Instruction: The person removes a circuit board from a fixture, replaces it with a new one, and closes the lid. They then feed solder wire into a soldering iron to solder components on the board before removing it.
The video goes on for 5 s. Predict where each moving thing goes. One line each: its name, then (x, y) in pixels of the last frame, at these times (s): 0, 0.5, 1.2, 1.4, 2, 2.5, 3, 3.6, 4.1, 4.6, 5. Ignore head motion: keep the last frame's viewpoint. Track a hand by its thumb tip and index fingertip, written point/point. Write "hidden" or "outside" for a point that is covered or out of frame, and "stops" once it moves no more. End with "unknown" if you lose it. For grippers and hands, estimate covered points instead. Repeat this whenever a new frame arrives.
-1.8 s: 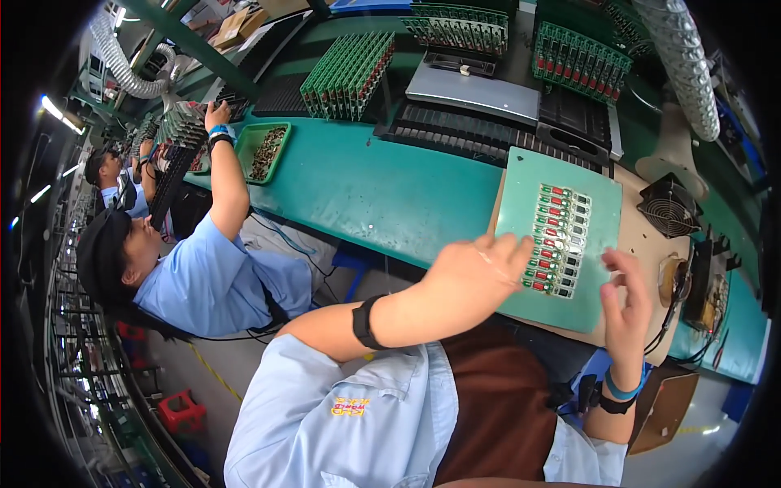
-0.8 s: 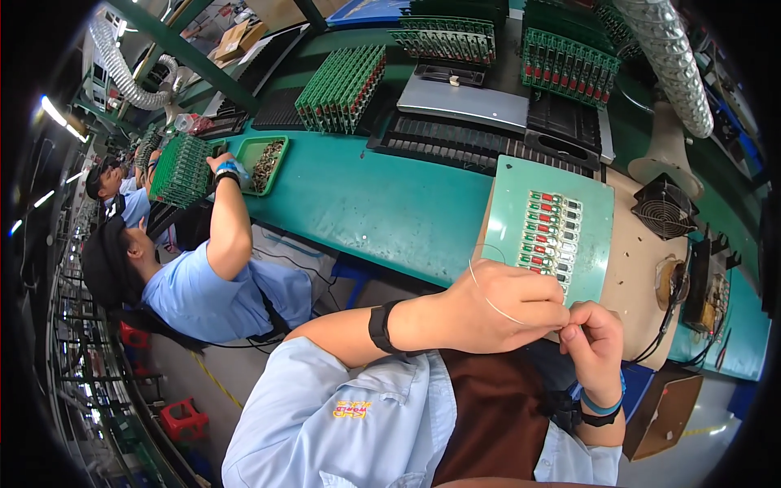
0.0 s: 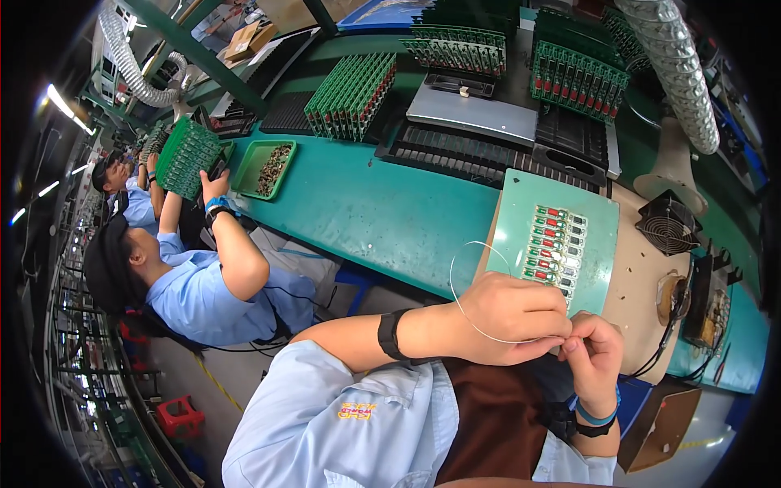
thin silver solder wire: (461, 309) (449, 316) (431, 240) (430, 228) (418, 198) (436, 171) (479, 157) (490, 162) stops
black-handled soldering iron: (677, 304) (677, 304) (677, 304) (677, 304) (684, 339) (643, 303) (592, 253) (587, 244) stops
left hand: (549, 336)/(557, 332) (553, 340)/(561, 334) (464, 246)/(459, 236) (457, 226)/(457, 218) (438, 197)/(445, 192) (464, 170)/(472, 164) (503, 163)/(512, 157) (499, 165)/(511, 158) stops
right hand: (565, 336)/(567, 345) (560, 339)/(563, 347) (610, 327)/(600, 320) (665, 341)/(661, 315) (678, 379)/(691, 351) (638, 368)/(654, 328) (562, 310)/(588, 281) (559, 304)/(582, 274) stops

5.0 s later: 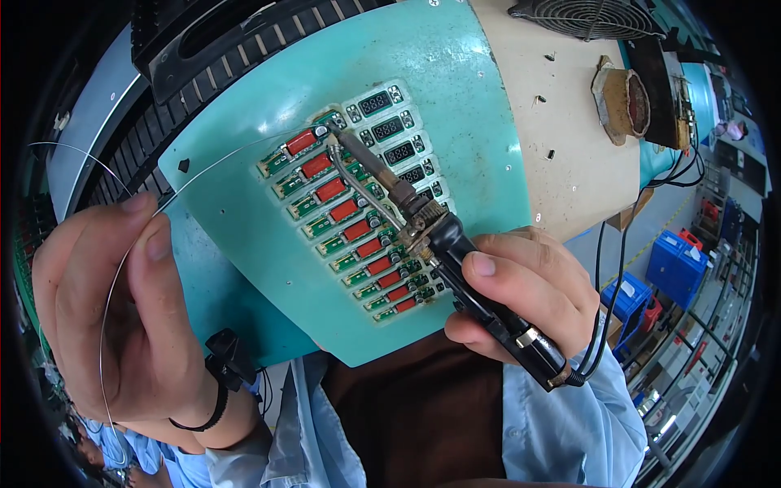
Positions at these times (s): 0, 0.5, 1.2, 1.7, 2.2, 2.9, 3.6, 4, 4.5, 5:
thin silver solder wire: (113, 283) (122, 300) (136, 297) (143, 287) (148, 317) (167, 312) (163, 324) (166, 326) (169, 305) (162, 313)
black-handled soldering iron: (439, 233) (467, 260) (451, 261) (448, 256) (470, 284) (459, 279) (477, 296) (479, 303) (458, 281) (459, 288)
left hand: (132, 231)/(127, 198) (131, 251)/(121, 227) (151, 247)/(144, 221) (158, 239)/(154, 212) (155, 269)/(146, 241) (179, 264)/(173, 238) (175, 277)/(166, 257) (177, 274)/(175, 253) (178, 253)/(178, 231) (172, 264)/(167, 240)
right hand: (443, 340)/(470, 256) (462, 350)/(502, 286) (457, 331)/(480, 281) (454, 325)/(473, 280) (466, 339)/(495, 305) (459, 335)/(479, 300) (469, 342)/(495, 312) (470, 348)/(499, 314) (457, 334)/(477, 301) (459, 340)/(482, 308)

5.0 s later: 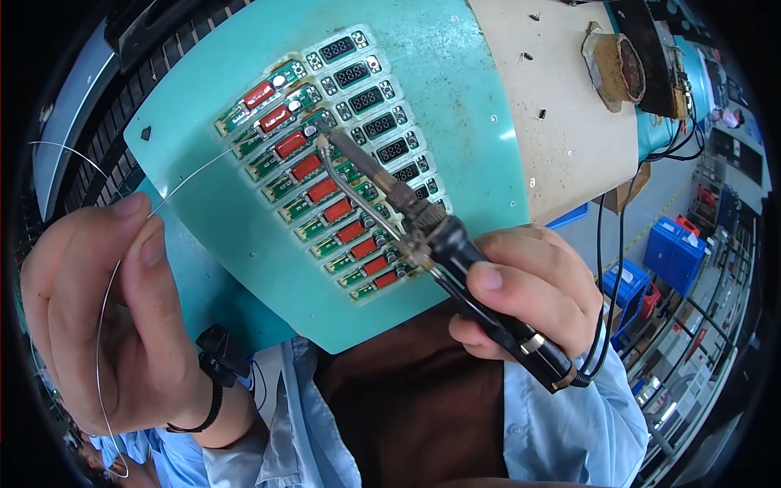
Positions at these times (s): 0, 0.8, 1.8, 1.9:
thin silver solder wire: (111, 283) (141, 296) (153, 310) (155, 310)
black-handled soldering iron: (436, 238) (442, 253) (454, 273) (454, 272)
left hand: (124, 231)/(117, 202) (152, 238)/(153, 211) (162, 254)/(161, 225) (165, 254)/(163, 226)
right hand: (447, 316)/(471, 272) (453, 319)/(469, 282) (464, 337)/(486, 302) (463, 338)/(484, 302)

